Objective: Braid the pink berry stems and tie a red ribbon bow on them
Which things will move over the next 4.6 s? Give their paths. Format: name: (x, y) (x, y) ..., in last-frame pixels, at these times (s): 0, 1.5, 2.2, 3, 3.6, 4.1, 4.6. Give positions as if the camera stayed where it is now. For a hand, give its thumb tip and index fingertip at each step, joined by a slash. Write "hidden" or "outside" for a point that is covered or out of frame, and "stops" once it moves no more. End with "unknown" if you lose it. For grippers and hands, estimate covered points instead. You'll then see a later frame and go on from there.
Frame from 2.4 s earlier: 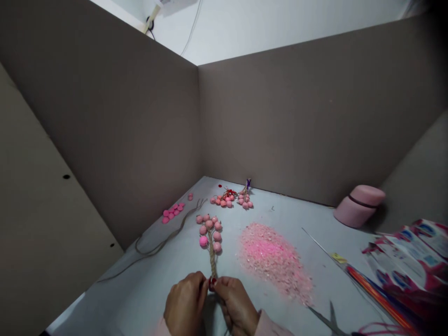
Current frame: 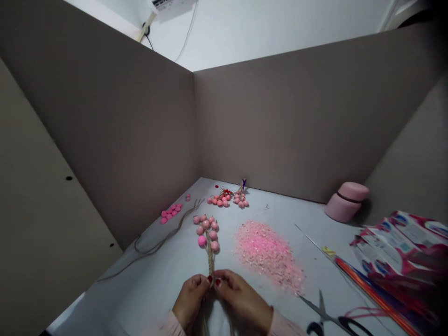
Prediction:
left hand: (215, 274)/(207, 290) (166, 306)/(168, 301) (218, 281)/(209, 297) (214, 283)/(209, 298) (203, 289)/(207, 301) (208, 292)/(206, 293) (177, 301)/(181, 291)
right hand: (217, 280)/(215, 280) (210, 287)/(217, 290) (219, 286)/(223, 295) (206, 292)/(212, 304) (209, 292)/(212, 300) (208, 292)/(215, 299) (211, 292)/(216, 296)

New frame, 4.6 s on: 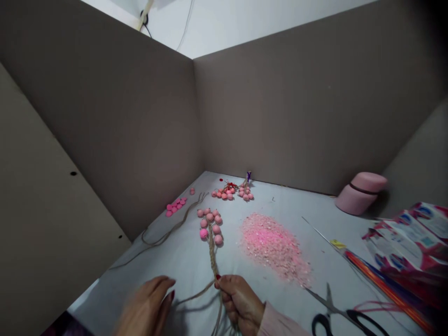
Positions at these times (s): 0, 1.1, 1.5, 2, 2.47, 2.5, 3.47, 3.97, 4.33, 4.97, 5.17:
left hand: (182, 290)/(186, 281) (220, 278)/(214, 293) (216, 283)/(214, 298) unknown
right hand: (215, 283)/(220, 287) (221, 300)/(221, 303) (212, 284)/(218, 297) (211, 284)/(214, 297) (214, 285)/(220, 298) (215, 285)/(220, 299) (220, 287)/(218, 283) (210, 294)/(216, 309) (208, 294)/(215, 308) (212, 289)/(220, 302) (213, 290)/(222, 305)

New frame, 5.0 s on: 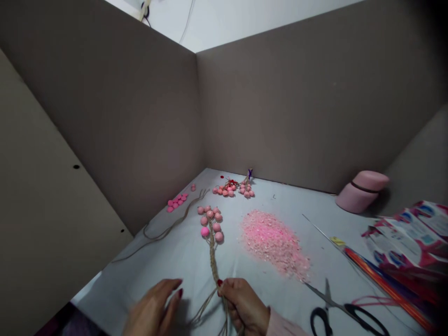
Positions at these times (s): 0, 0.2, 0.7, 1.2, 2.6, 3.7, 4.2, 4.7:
right hand: (213, 282)/(221, 294) (214, 283)/(223, 297) (224, 299)/(224, 315) (222, 320)/(221, 335) (211, 289)/(221, 306) (227, 295)/(222, 298) (213, 298)/(218, 312) (213, 297)/(218, 309)

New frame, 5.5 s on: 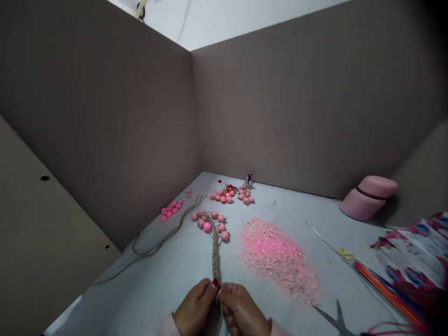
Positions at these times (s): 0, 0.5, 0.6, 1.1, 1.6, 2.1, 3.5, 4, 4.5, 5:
pink berry bunch with braided twine stems: (216, 249) (216, 251) (215, 251) (216, 251) (216, 252) (217, 252) (213, 256) (214, 256) (214, 259) (216, 261)
left hand: (218, 276)/(215, 291) (209, 291)/(213, 298) (209, 290)/(214, 299) (207, 286)/(212, 298) (205, 292)/(209, 302) (206, 298)/(211, 305) unknown
right hand: (214, 286)/(219, 298) (214, 289)/(217, 299) (214, 289)/(216, 299) (214, 289)/(216, 300) (212, 288)/(214, 302) (213, 288)/(218, 303) (212, 292)/(214, 304) (212, 295)/(218, 308) (223, 305)/(223, 322) outside

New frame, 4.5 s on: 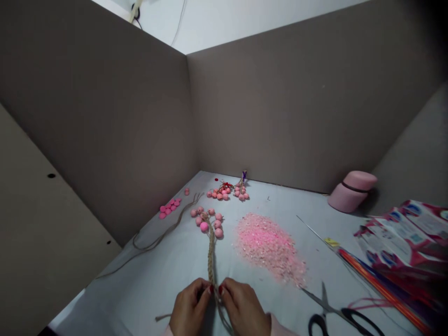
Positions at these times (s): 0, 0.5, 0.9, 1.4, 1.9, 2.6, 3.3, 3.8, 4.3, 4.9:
left hand: (212, 285)/(216, 294) (218, 283)/(214, 299) (220, 285)/(218, 297) (204, 288)/(209, 298) (212, 307)/(215, 314) (222, 286)/(216, 302) unknown
right hand: (220, 288)/(220, 303) (212, 327)/outside (210, 282)/(215, 297) (213, 290)/(216, 302) (214, 285)/(216, 300) (215, 286)/(220, 299) unknown

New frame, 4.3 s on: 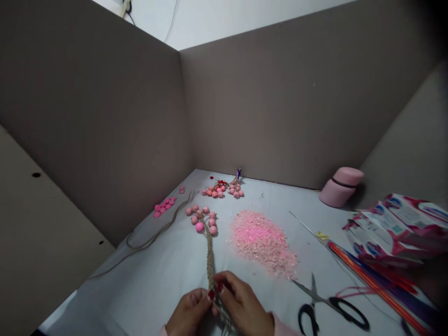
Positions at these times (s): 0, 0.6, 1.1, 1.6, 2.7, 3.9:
left hand: (215, 292)/(213, 310) (205, 296)/(207, 311) (210, 318)/(216, 313) (214, 284)/(212, 299) (212, 292)/(214, 308) unknown
right hand: (220, 286)/(217, 291) (213, 299)/(214, 308) (206, 291)/(211, 304) unknown

